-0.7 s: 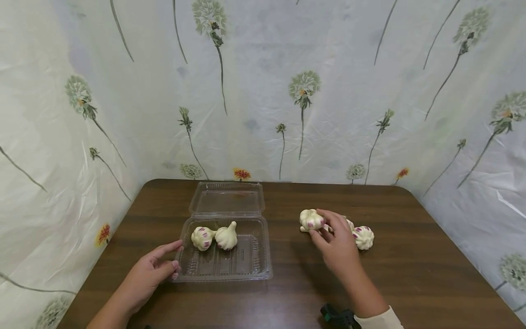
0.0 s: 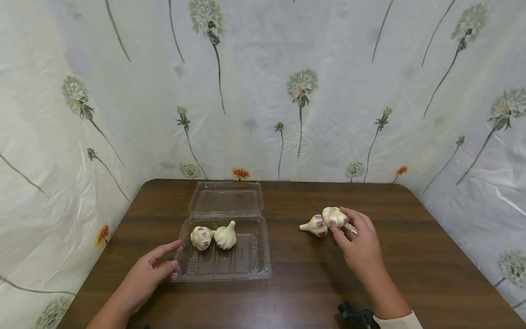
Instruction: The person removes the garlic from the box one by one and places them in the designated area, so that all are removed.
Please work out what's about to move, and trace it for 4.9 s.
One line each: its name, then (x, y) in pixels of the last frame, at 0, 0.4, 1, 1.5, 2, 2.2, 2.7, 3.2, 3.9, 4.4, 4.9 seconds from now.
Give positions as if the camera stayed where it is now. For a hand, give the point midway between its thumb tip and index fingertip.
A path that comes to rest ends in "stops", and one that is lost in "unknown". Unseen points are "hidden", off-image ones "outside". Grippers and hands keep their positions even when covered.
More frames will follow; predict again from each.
white garlic bulb with purple streaks: (334, 218) (347, 218) (338, 226) (327, 236) (323, 240) (322, 242) stops
right hand: (343, 216) (356, 216) (346, 224) (335, 232) (332, 237) (331, 239) (329, 241) (331, 239) (331, 232) (317, 235) (297, 240)

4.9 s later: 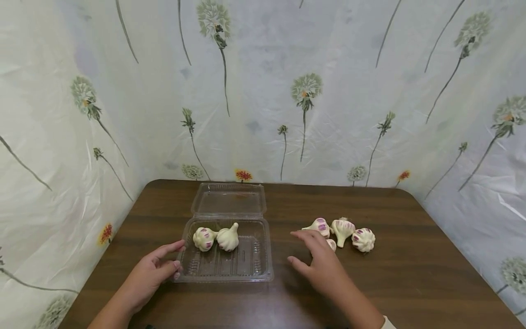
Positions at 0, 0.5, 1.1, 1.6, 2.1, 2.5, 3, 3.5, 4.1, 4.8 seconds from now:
right hand: (299, 242) (282, 241) (266, 238) (254, 234) (247, 231) (241, 231) (238, 232) (236, 236) (236, 239) (240, 237)

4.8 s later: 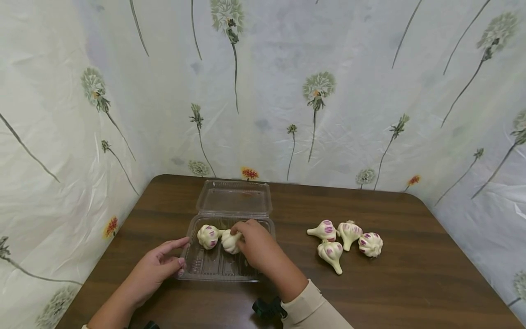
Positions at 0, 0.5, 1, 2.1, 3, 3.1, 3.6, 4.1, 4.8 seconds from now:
white garlic bulb with purple streaks: (232, 241) (232, 240) (234, 235) (245, 228) (258, 227) (260, 227) (271, 228) (283, 231) (297, 236)
right hand: (245, 236) (247, 233) (250, 229) (263, 227) (277, 227) (279, 228) (290, 229) (302, 233) (317, 238)

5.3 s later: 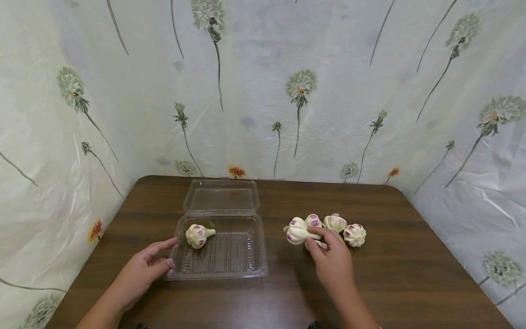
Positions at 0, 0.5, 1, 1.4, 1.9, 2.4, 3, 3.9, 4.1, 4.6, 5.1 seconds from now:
white garlic bulb with purple streaks: (298, 231) (312, 232) (323, 234) (333, 238) (339, 241) (341, 247) stops
right hand: (316, 232) (329, 233) (340, 234) (350, 238) (354, 240) (357, 245) (352, 248) (355, 244) (355, 244) (363, 239) (344, 238)

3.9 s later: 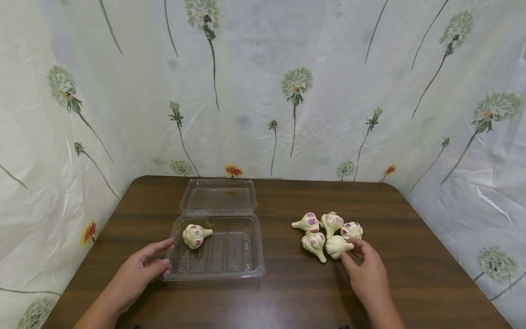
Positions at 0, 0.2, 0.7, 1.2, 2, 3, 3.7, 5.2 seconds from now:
right hand: (352, 241) (352, 242) (360, 237) (341, 236) (299, 233) (264, 234) (241, 229) (209, 229)

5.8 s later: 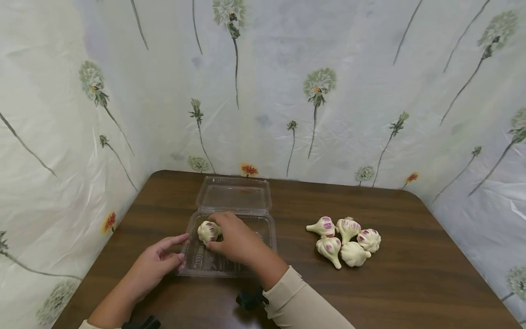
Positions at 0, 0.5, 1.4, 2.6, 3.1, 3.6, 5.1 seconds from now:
white garlic bulb with purple streaks: (208, 232) (208, 232) (207, 238) (210, 231) (219, 229) (231, 230) (267, 233)
right hand: (219, 229) (220, 230) (218, 237) (223, 229) (230, 228) (242, 227) (279, 231)

